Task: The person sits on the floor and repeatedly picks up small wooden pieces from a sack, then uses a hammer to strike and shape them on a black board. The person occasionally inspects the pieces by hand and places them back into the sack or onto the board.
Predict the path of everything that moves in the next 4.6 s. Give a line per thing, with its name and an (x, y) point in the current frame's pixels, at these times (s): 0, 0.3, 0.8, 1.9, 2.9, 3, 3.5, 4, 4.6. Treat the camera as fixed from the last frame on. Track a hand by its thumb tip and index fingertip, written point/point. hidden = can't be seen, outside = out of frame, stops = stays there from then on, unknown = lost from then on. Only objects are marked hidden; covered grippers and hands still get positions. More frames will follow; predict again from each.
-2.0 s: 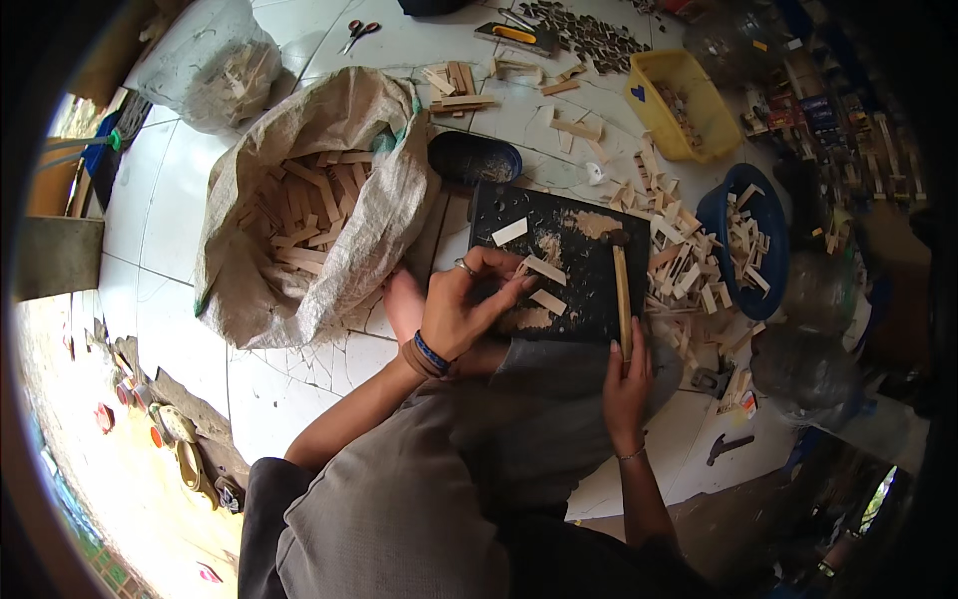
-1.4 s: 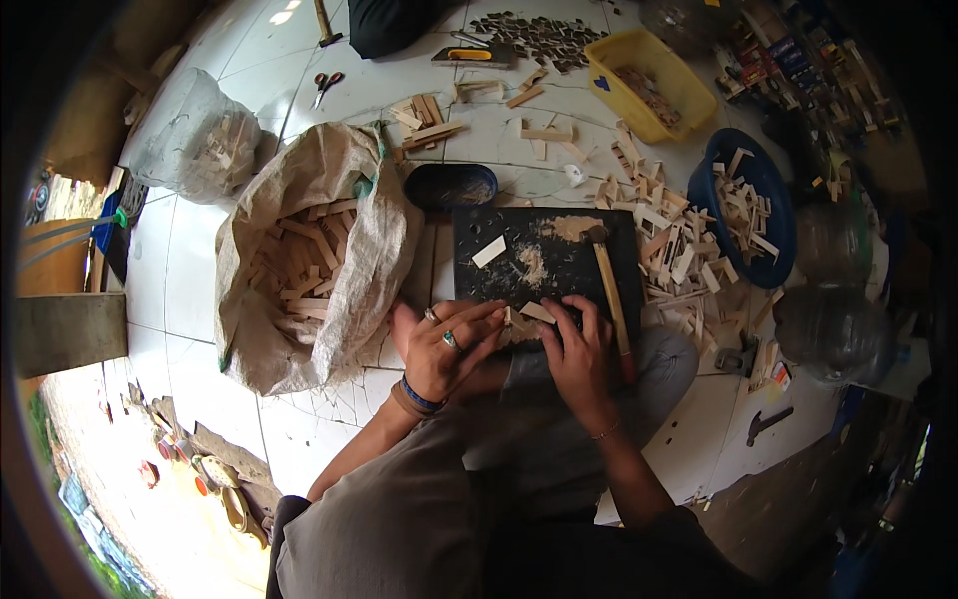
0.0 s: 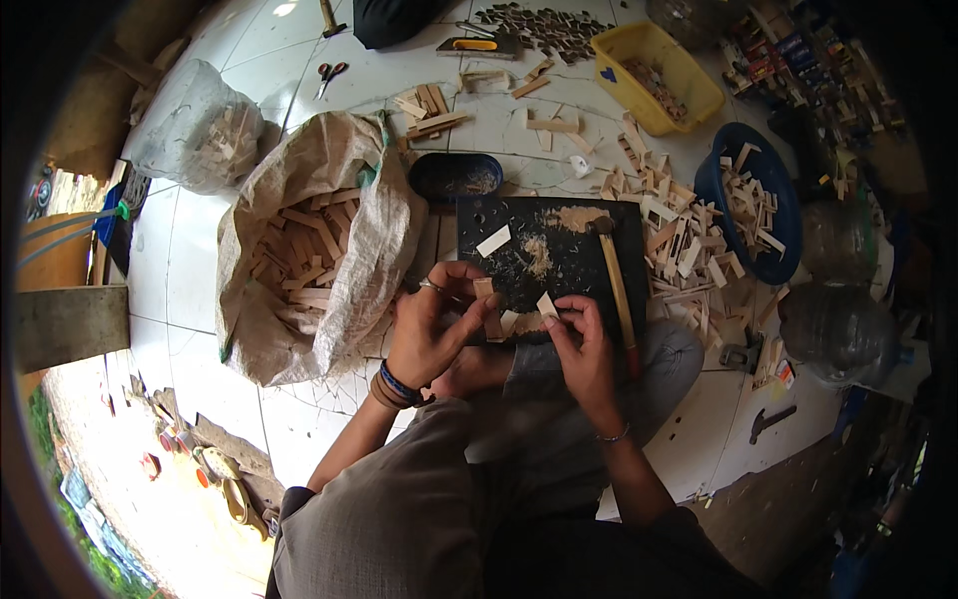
short pale wooden piece: (548, 307) (556, 310) (570, 314) (556, 323) stops
short pale wooden piece: (509, 319) (519, 311) (548, 322) hidden hidden hidden hidden hidden hidden
long wooden slat: (488, 297) (498, 288) (534, 316) (551, 321) (551, 320) (549, 318) (542, 320) stops
left hand: (484, 304)/(479, 267) (510, 302)/(507, 261) (542, 335)/(541, 296) (549, 342)/(560, 303) (556, 346)/(564, 301) (547, 348)/(555, 288) (501, 288)/(516, 259) (496, 285)/(507, 262) (493, 278)/(493, 269)
right hand: (550, 320)/(555, 304) (555, 320)/(563, 303) (585, 318)/(582, 304) (575, 321)/(574, 312) (577, 321)/(578, 312) (578, 323)/(578, 314) (571, 322)/(572, 315) stops

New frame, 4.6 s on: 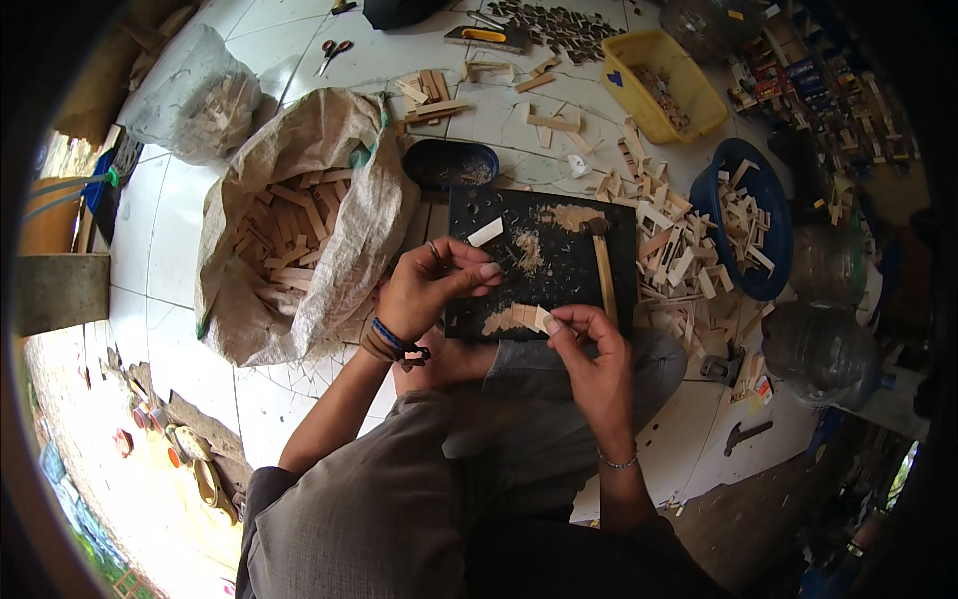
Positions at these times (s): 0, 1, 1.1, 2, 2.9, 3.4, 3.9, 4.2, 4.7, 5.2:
wooden-handled hammer: (605, 277) (605, 277) (605, 277) (605, 277) (604, 292) (646, 337) (628, 362) (632, 370) (614, 361) (612, 282)
short pale wooden piece: (543, 319) (545, 322) (544, 321) (543, 323) (552, 327) stops
left hand: (482, 270)/(483, 261) (533, 307)/(545, 290) (533, 311)/(546, 289) (513, 317)/(530, 308) (525, 316)/(518, 289) (526, 320)/(530, 295) (528, 321)/(531, 297) (530, 320)/(532, 295) (530, 320)/(531, 300) (526, 323)/(533, 305)
right hand: (552, 324)/(555, 316) (553, 321)/(553, 314) (550, 322)/(552, 315) (548, 321)/(546, 315) (597, 341)/(623, 324) (646, 390)/(648, 366) (638, 413)/(642, 374) (631, 412)/(642, 377) (630, 415)/(634, 374) (589, 344)/(589, 330)

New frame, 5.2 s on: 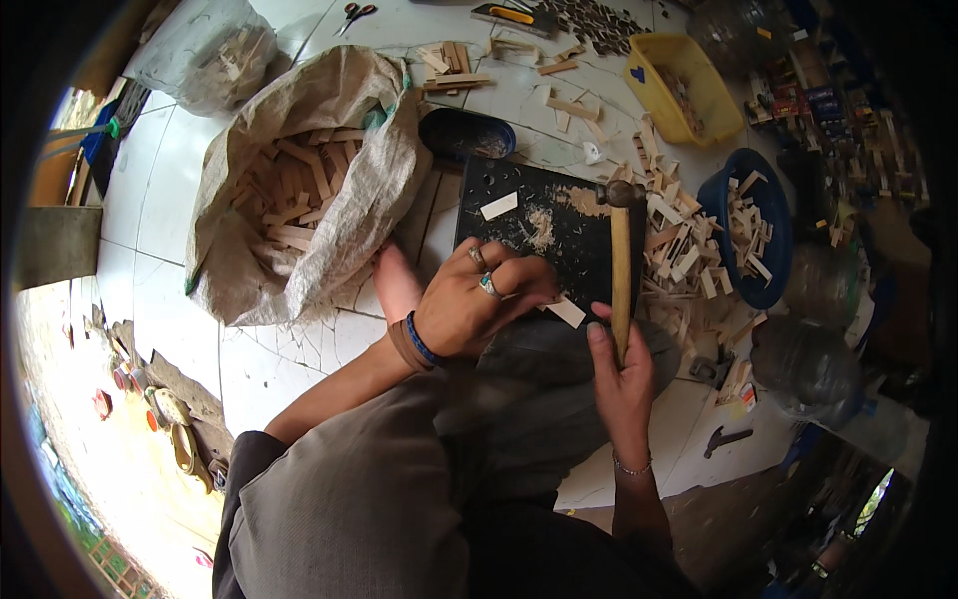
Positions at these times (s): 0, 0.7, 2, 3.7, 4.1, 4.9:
wooden-handled hammer: (621, 270) (603, 242) (630, 290) (624, 317) (608, 358) (597, 356)
left hand: (534, 301)/(544, 283) (547, 319)/(554, 283) (551, 313)/(550, 304) (545, 318)/(556, 288) (549, 316)/(555, 276) (542, 317)/(537, 275)
right hand: (594, 329)/(593, 315) (576, 295)/(577, 312) (620, 350)/(638, 307) (615, 373)/(634, 331) (607, 403)/(621, 365) (610, 409)/(626, 377)

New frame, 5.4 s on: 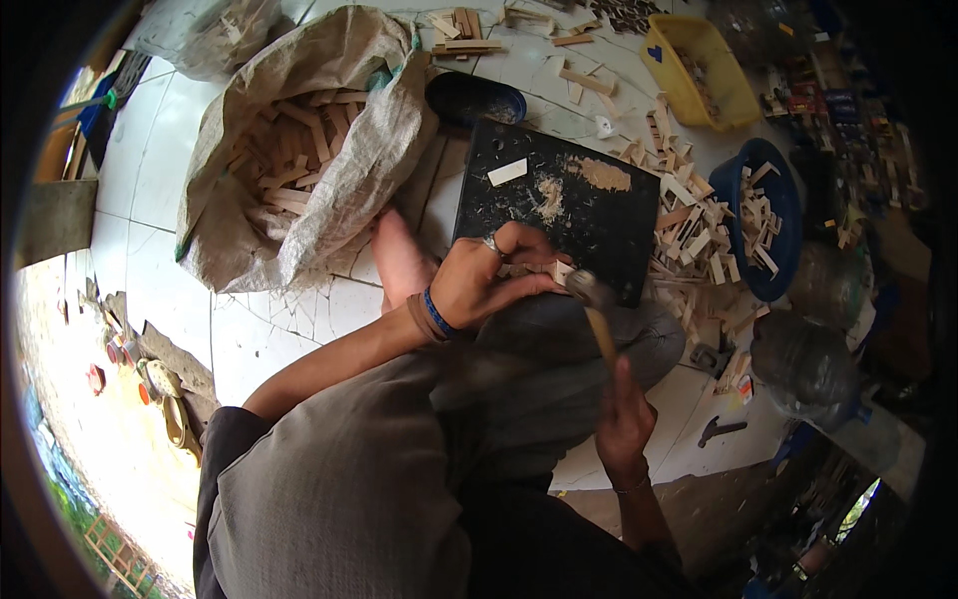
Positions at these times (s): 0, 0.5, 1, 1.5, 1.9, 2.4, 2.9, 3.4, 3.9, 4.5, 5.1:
wooden-handled hammer: (603, 337) (632, 366) (626, 237) (617, 238) (610, 239) (601, 240) stops
short pale wooden piece: (567, 276) (575, 280) (589, 281) (701, 369) (708, 462) (677, 482) outside (609, 513) (661, 380) (606, 340) (625, 344)
short pale wooden piece: hidden hidden hidden hidden hidden outside outside (651, 501) (636, 352) (584, 324) (603, 330)
long wooden slat: hidden (538, 270) (545, 260) (605, 219) (651, 109) (483, 198) (282, 394) (403, 385) (503, 210) (574, 97) (525, 44)
left hand: (549, 286)/(542, 248) (549, 289)/(540, 249) (559, 287)/(569, 250) (632, 343)/(695, 318) (901, 396)/(901, 307) (546, 547)/(639, 567) (340, 578)/outside (474, 504)/(520, 492) (675, 258)/(667, 254) (600, 59)/(612, 43) (308, 198)/(309, 165)
right hand: (608, 390)/(626, 360) (618, 398)/(643, 367) (617, 290)/(639, 256) (753, 386)/(721, 372) (768, 395)/(729, 365) (607, 540)/(580, 486) outside (615, 506)/(595, 492) (642, 359)/(629, 345) (587, 326)/(584, 321) (615, 328)/(610, 328)

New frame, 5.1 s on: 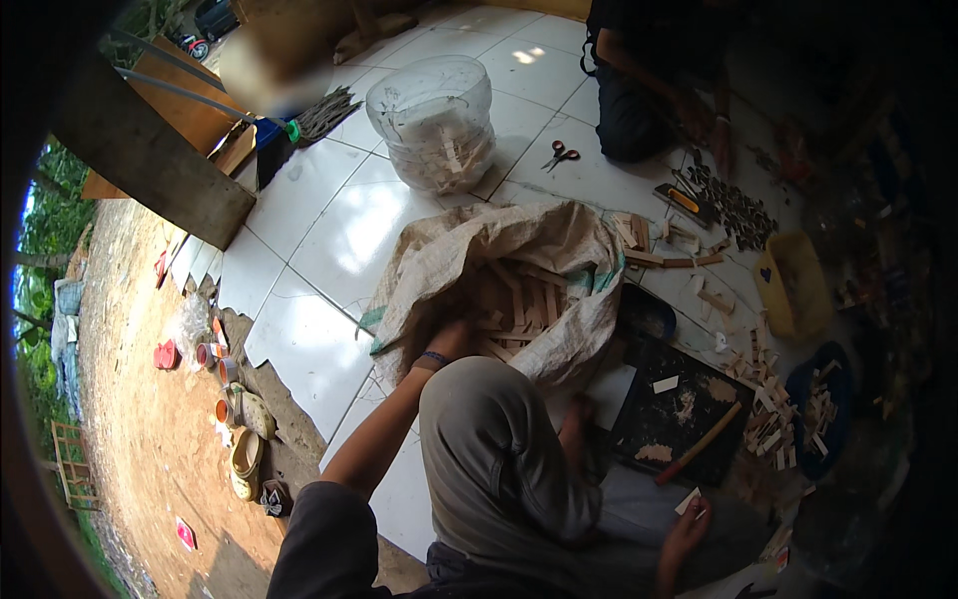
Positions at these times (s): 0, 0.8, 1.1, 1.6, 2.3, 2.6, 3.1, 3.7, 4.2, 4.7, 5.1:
short pale wooden piece: (700, 514) (697, 514) (717, 484) (662, 440) (673, 438) (674, 438) (673, 437) (672, 441) (673, 440) (667, 438) (667, 432)
short pale wooden piece: (687, 502) (680, 502) (696, 478) (648, 438) stops
long slotted wooden slat: hidden (571, 316) (688, 419) (677, 358) (662, 355) (667, 366) (658, 388) (641, 421) stops
left hand: (480, 342)/(490, 315) (566, 316)/(581, 297) (688, 417)/(706, 388) (666, 324)/(687, 281) (666, 333)/(665, 296) (676, 350)/(680, 324) (668, 387)/(667, 377) (652, 431)/(647, 418) stops
right hand: (697, 501)/(691, 501) (693, 498)/(676, 501) (709, 472)/(683, 476) (659, 440)/(654, 435) (664, 431)/(659, 438) (665, 432)/(660, 440) (665, 431)/(658, 438) (664, 430)/(657, 436) (663, 432)/(657, 438) (658, 431)/(661, 435) (658, 430)/(672, 429)

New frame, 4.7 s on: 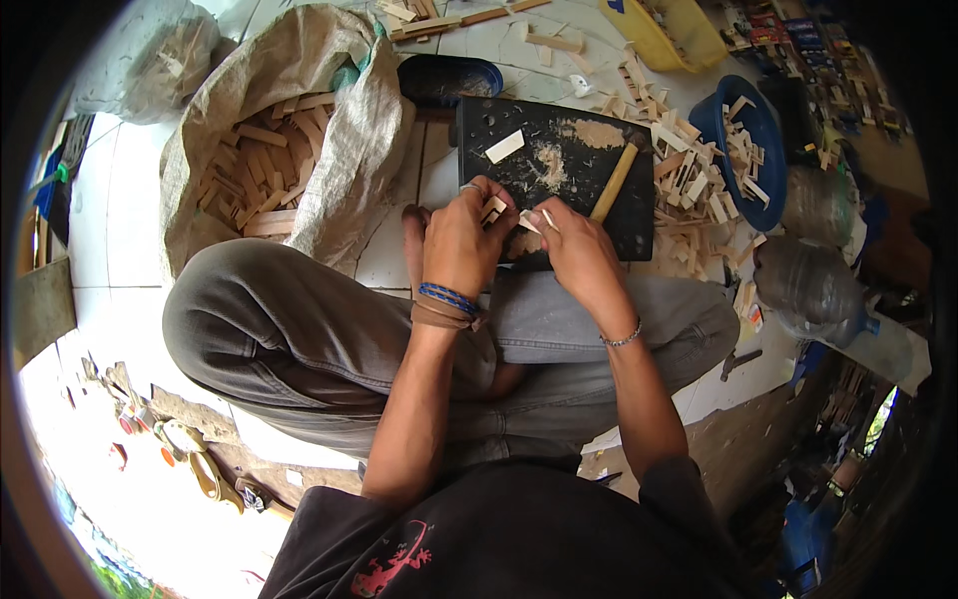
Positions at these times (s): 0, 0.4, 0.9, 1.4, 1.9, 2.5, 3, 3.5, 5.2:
short pale wooden piece: (548, 219) (545, 212) (555, 196) (561, 186) stops
short pale wooden piece: (528, 222) (528, 220) (535, 222) (537, 226) (576, 235) (588, 238) (592, 239) (592, 239) (606, 242)
long slotted wooden slat: (494, 210) (493, 209) (490, 207) (502, 211) (519, 212) (567, 212) (571, 233) (562, 239) (592, 241)
left hand: (516, 213)/(499, 205) (515, 212)/(500, 205) (512, 214)/(498, 204) (504, 173)/(513, 154) (504, 183)/(494, 161) (566, 216)/(574, 182) (569, 243)/(575, 223) (570, 248)/(570, 230) (583, 259)/(599, 215)
right hand: (533, 213)/(542, 217) (533, 213)/(552, 205) (551, 196)/(562, 184) (534, 232)/(540, 208) (569, 247)/(573, 223) (600, 246)/(588, 224) (604, 245)/(597, 223) (607, 246)/(597, 226) (620, 247)/(609, 230)

